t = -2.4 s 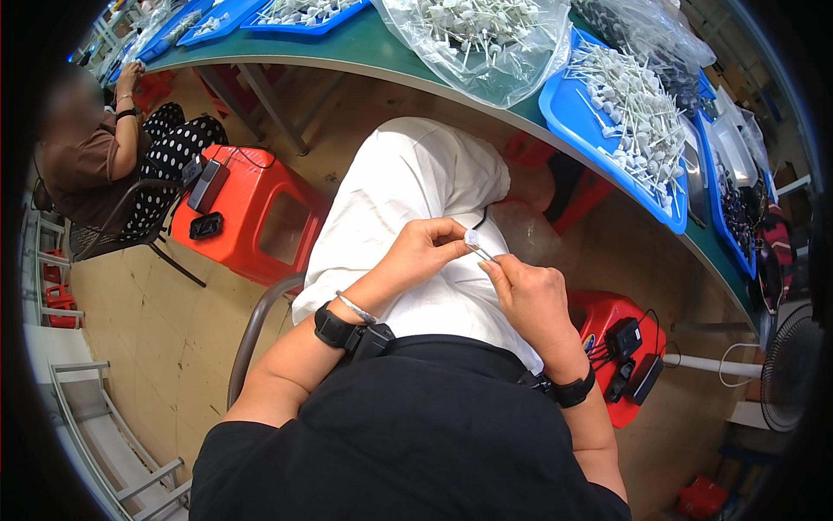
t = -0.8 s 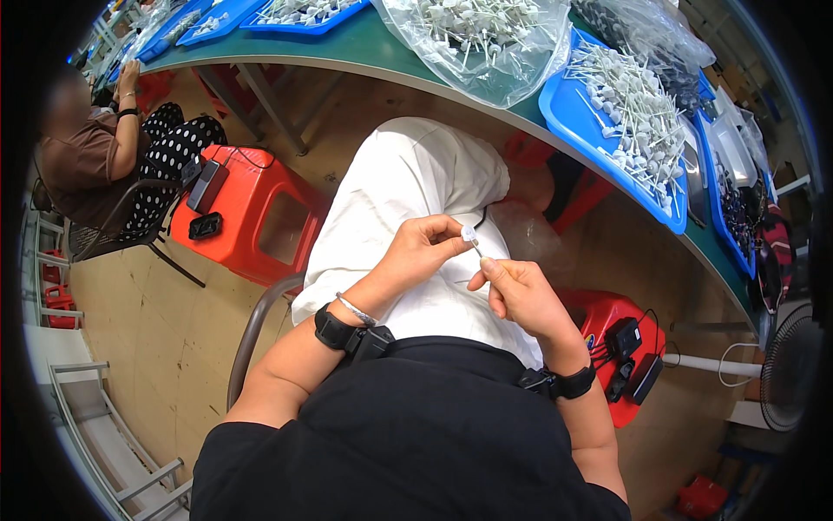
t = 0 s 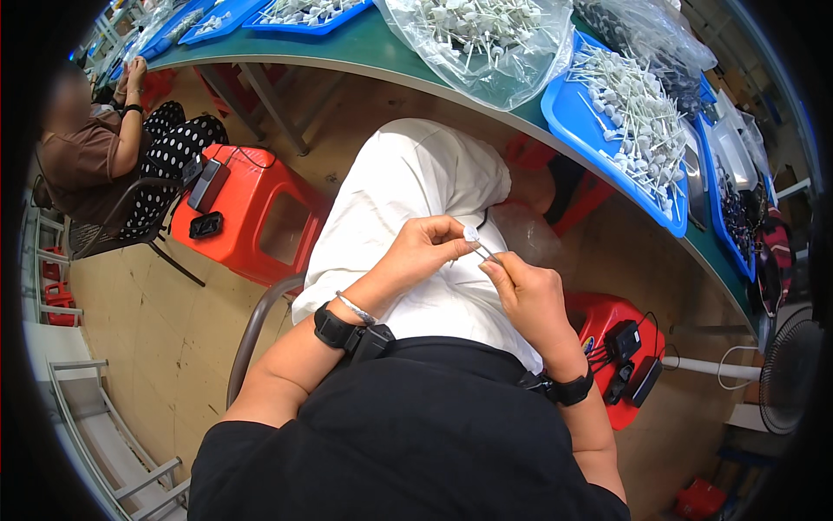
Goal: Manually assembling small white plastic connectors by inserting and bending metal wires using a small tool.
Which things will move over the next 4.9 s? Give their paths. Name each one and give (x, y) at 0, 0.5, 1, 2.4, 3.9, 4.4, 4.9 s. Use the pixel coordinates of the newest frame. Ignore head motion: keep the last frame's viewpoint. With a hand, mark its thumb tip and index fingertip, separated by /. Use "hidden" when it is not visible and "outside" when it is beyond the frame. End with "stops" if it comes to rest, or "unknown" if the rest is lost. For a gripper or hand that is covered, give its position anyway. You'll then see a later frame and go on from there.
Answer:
right hand: (485, 266)/(496, 271) (484, 268)/(498, 271) (484, 266)/(498, 275) (484, 264)/(485, 277) (490, 268)/(507, 283) (488, 268)/(505, 278) (487, 268)/(504, 277)

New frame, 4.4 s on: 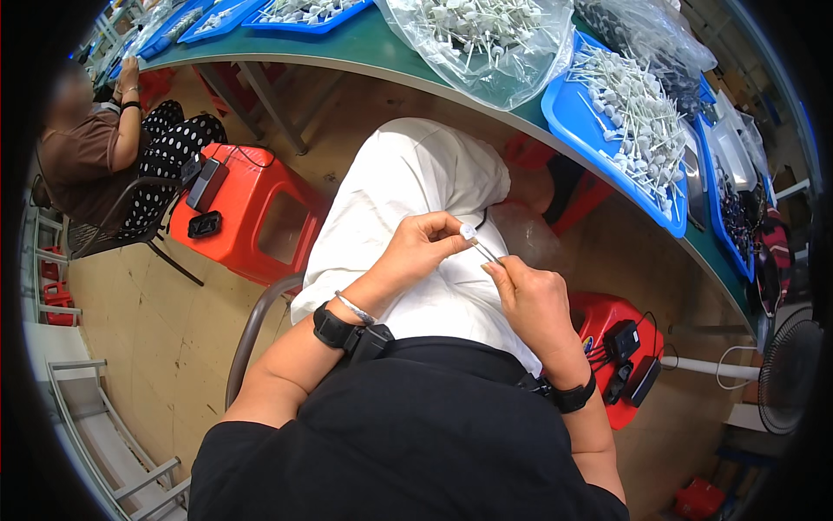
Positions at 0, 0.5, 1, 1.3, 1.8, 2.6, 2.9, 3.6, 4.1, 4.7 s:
right hand: (488, 268)/(505, 277) (486, 268)/(503, 277) (484, 271)/(502, 276) (487, 267)/(504, 273) (485, 269)/(501, 277) (486, 269)/(486, 282) (486, 267)/(494, 276) (486, 268)/(503, 272) (486, 269)/(500, 260) (488, 266)/(500, 253)

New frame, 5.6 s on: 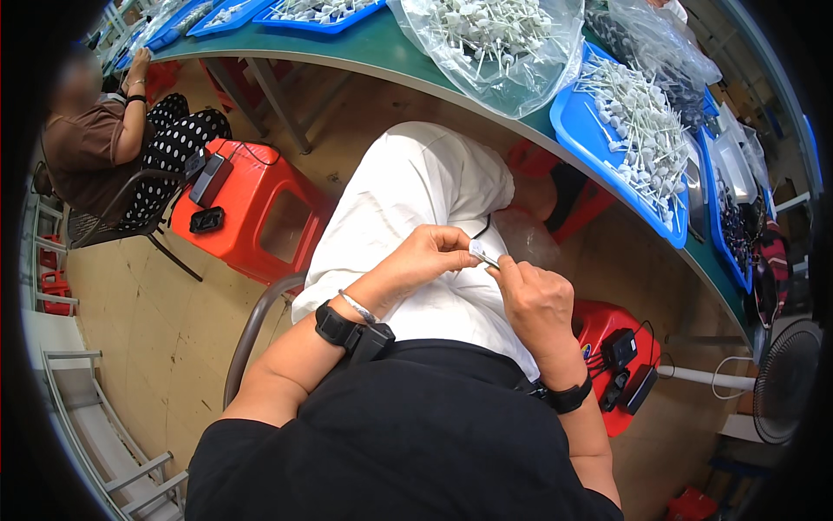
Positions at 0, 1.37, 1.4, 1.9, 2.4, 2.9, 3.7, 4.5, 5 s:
metal tweezers: (491, 262) (486, 263) (486, 263) (487, 262) (484, 266) (490, 261) (500, 253) (529, 235) (541, 233)
white plastic connector: (476, 247) (474, 246) (474, 246) (474, 248) (469, 239) (468, 239) (469, 233) (606, 144) hidden
left hand: (476, 260)/(476, 261) (475, 251)/(481, 248) (475, 252)/(480, 249) (476, 255)/(478, 254) (473, 244)/(477, 240) (473, 243)/(477, 239) (478, 239)/(482, 233) (589, 132)/(604, 129) (622, 134)/(613, 134)

